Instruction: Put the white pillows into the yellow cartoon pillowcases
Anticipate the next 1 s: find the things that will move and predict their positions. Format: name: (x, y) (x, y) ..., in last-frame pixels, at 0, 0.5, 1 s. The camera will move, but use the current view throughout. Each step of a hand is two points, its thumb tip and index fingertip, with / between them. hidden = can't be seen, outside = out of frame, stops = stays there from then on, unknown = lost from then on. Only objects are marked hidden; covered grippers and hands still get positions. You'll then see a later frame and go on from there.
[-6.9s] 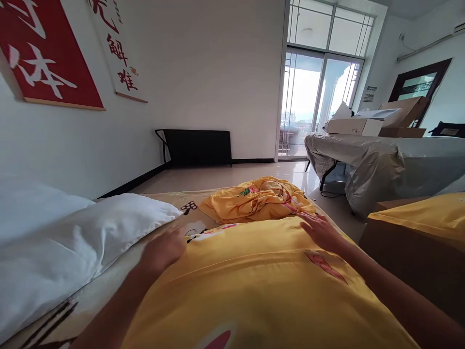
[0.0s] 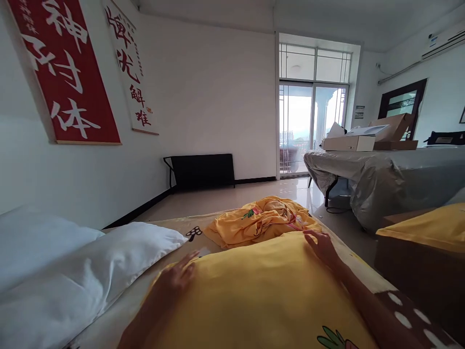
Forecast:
pillow in yellow cartoon pillowcase: (251, 294) (258, 314) (257, 314)
left hand: (196, 264)/(201, 253) (244, 310)/(248, 278) (245, 310)/(249, 278)
right hand: (304, 237)/(300, 235) (291, 287)/(283, 265) unknown

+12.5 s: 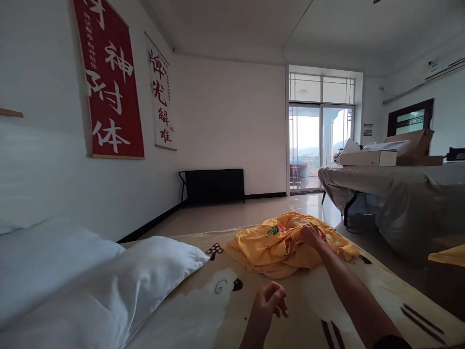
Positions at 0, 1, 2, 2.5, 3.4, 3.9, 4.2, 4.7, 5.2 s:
yellow rabbit and carrot pillowcase: (298, 236) (282, 255) (265, 271) (291, 300) outside (325, 344) (334, 325) (373, 265) (371, 259)
crumpled pile of yellow pillowcases: (280, 250) (280, 250) (321, 239) (320, 247) (320, 247) (320, 247) (320, 247) (320, 247) hidden
left hand: (283, 287)/(282, 299) (263, 274)/(256, 270) (286, 236)/(282, 236) (290, 327)/(283, 290) (313, 287)/(302, 288) (299, 266)/(302, 269) (283, 232)/(291, 229) (311, 165)/(304, 171) (285, 93)/(265, 117)
right hand: (294, 227)/(294, 221) (300, 309)/(294, 276) (310, 252)/(306, 252) unknown

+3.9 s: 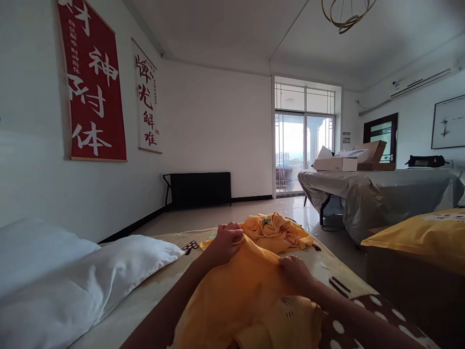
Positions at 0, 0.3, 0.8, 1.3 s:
yellow rabbit and carrot pillowcase: (247, 296) (253, 282) (278, 240) (263, 232)
left hand: (236, 245)/(236, 246) (226, 221)/(234, 220) (239, 175)/(238, 178) (209, 134)/(206, 143)
right hand: (284, 267)/(281, 273) (283, 239)/(285, 249) (295, 168)/(291, 172) (279, 162)/(279, 169)

